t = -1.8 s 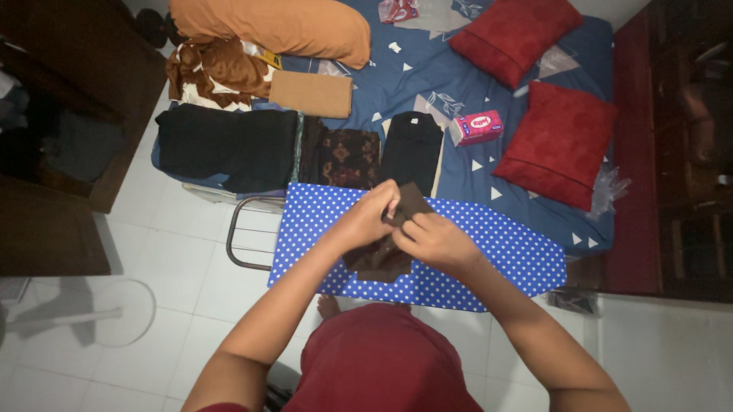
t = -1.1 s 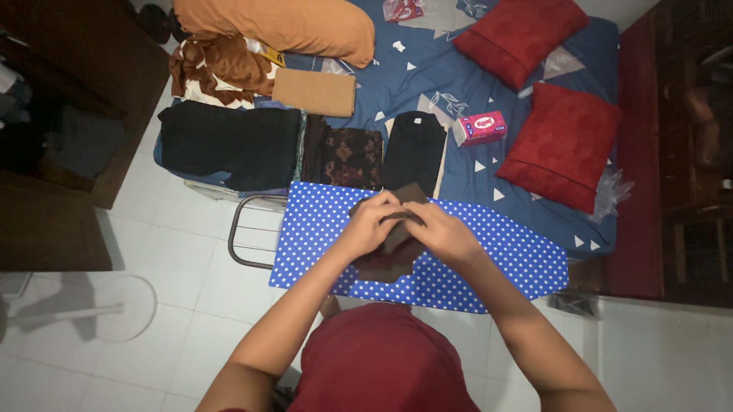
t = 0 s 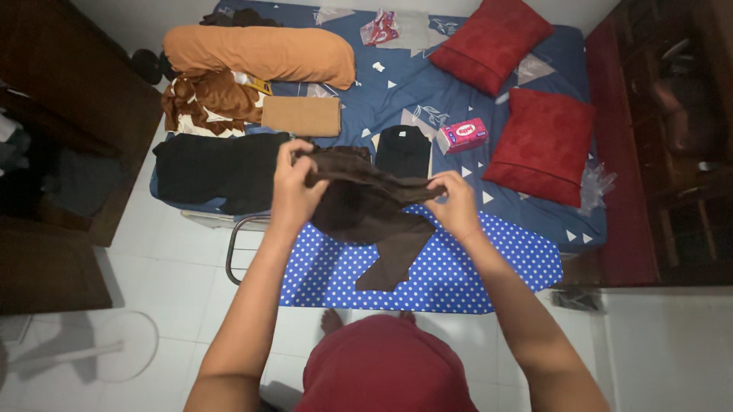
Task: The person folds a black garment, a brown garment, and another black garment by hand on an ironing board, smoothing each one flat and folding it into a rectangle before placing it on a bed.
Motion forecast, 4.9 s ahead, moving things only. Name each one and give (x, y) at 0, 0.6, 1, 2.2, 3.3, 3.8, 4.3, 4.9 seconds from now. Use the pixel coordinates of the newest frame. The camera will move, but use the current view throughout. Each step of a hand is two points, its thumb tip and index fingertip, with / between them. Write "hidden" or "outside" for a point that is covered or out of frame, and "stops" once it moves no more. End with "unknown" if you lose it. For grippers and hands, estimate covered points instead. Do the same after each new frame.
brown trousers: (366, 206) (486, 164) (666, 129) (403, 235) (397, 235) (400, 237) (420, 261) (427, 252)
left hand: (327, 182)/(312, 174) (443, 125)/(440, 96) (510, 6)/(504, 3) (295, 262)/(272, 246) (297, 272)/(268, 266) (302, 267)/(279, 261) (299, 269)/(281, 266) (348, 227)/(348, 200)
right hand: (426, 201)/(431, 188) (597, 141)/(613, 133) outside (368, 266)/(372, 252) (502, 217)/(493, 213) (549, 233)/(527, 217) (563, 277)/(553, 267) (581, 250)/(572, 235)

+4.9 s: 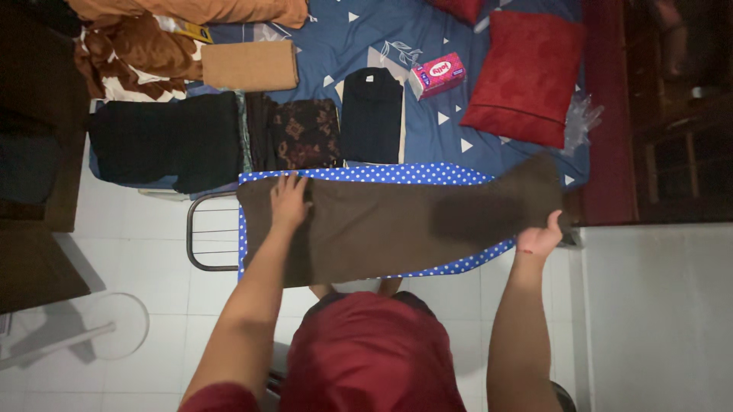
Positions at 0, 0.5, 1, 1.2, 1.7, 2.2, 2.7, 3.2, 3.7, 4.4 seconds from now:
brown trousers: (395, 227) (402, 217) (399, 216) (396, 214) (400, 208) (399, 208) (404, 210) (400, 209) stops
left hand: (309, 206)/(303, 177) (326, 182)/(320, 161) (341, 179)/(337, 171) (347, 187)/(347, 175) (337, 169)/(337, 168) (373, 193)/(364, 171) (384, 227)/(362, 195) (338, 195)/(320, 172) (309, 167)/(307, 159) (338, 238)/(319, 210)
right hand: (560, 209)/(550, 192) (563, 215)/(555, 201) (443, 184)/(444, 171) (444, 176)/(446, 176) (450, 165)/(451, 165) (528, 212)/(521, 228) (557, 213)/(557, 217) (408, 185)/(407, 175) (399, 165)/(397, 162) (360, 239)/(371, 205)

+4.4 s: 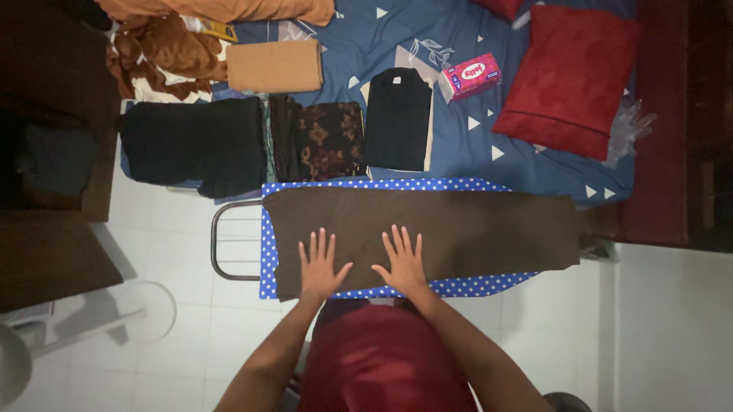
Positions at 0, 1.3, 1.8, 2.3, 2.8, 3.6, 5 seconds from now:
brown trousers: (415, 235) (419, 246) (408, 251) (389, 248) (423, 246) (423, 238) (422, 231)
left hand: (350, 265)/(332, 235) (396, 266)/(372, 236) (402, 237)/(398, 225) (407, 246)/(396, 234) (450, 259)/(449, 239) (404, 256)/(393, 221) (410, 229)/(402, 206)
right hand: (373, 267)/(386, 232) (604, 250)/(593, 236) (475, 263)/(472, 247) (411, 287)/(422, 259) (607, 255)/(610, 241) (481, 216)/(484, 197) (581, 225)/(564, 229)

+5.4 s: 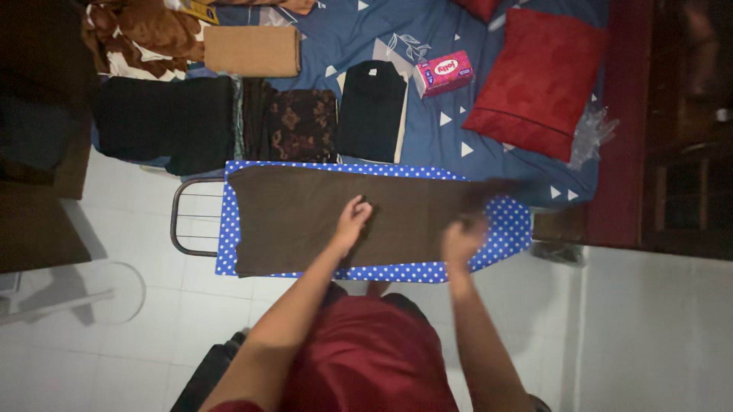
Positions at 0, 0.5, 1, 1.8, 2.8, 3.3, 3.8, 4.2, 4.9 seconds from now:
brown trousers: (364, 220) (344, 222) (347, 223) (358, 229) (359, 227) (354, 221) (323, 218) (320, 221) (241, 222)
left hand: (368, 209)/(361, 197) (352, 221)/(341, 209) (355, 223)/(340, 206) (455, 206)/(452, 190) (414, 233)/(415, 205) (408, 244)/(407, 222) (347, 217)/(336, 207) (335, 233)/(320, 203) (247, 215)/(269, 213)
right hand: (460, 221)/(467, 213) (372, 250)/(368, 248) (386, 245)/(393, 233) (460, 242)/(465, 232) (476, 233)/(497, 229) (462, 223)/(471, 219) (330, 245)/(342, 231) (392, 228)/(421, 220) (250, 223)/(254, 219)

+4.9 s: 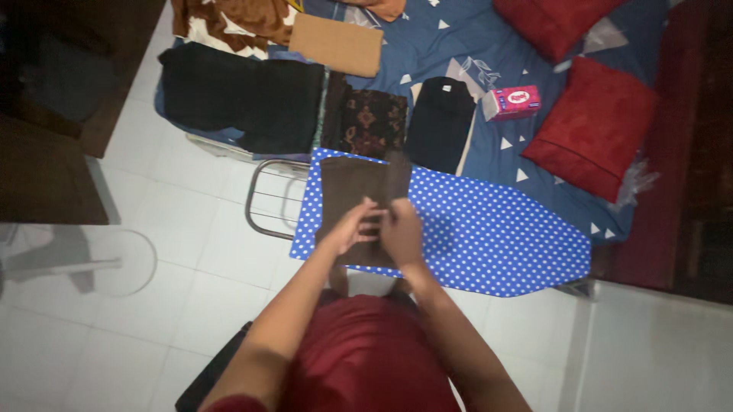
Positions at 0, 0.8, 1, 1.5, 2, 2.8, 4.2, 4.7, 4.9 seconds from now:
brown trousers: (364, 209) (364, 213) (361, 212) (343, 210) (280, 174) (273, 104) (270, 94) stops
black trousers: (205, 88) (205, 88) (205, 88) (205, 88) (205, 88) (205, 88) (207, 89) (174, 63) (145, 52)
left hand: (366, 204)/(376, 206) (340, 213)/(326, 216) (338, 211)/(326, 205) (308, 211)/(296, 185) (214, 150)/(207, 133) (211, 111)/(202, 91) (117, 84)/(120, 75) (110, 61)/(106, 33) (89, 31)/outside
right hand: (386, 212)/(390, 208) (382, 220)/(400, 212) (375, 220)/(398, 199) (357, 214)/(364, 197) (275, 156)/(286, 141) (251, 104)/(261, 93) (176, 72)/(174, 96) (137, 32)/(152, 31) outside

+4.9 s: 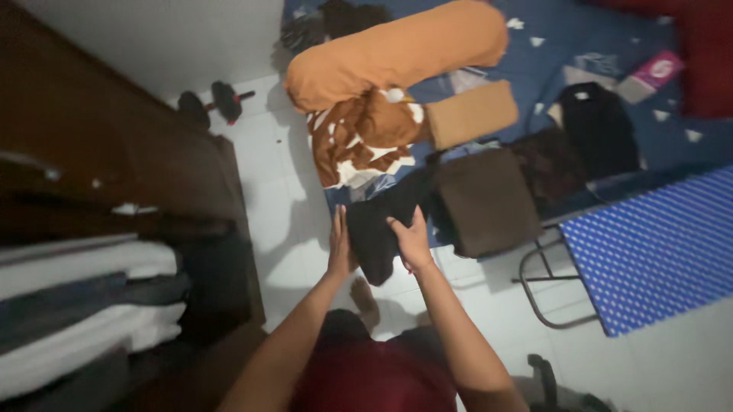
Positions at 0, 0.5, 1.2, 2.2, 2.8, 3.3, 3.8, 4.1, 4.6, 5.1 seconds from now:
black trousers: (380, 229) (462, 241) (639, 324) (661, 291) outside outside outside outside outside outside
left hand: (369, 246)/(343, 208) (448, 266)/(446, 239) (723, 352)/(717, 343) outside outside outside outside outside outside outside
right hand: (390, 220)/(396, 202) (535, 268)/(534, 231) outside/(723, 397) outside outside outside outside outside outside outside

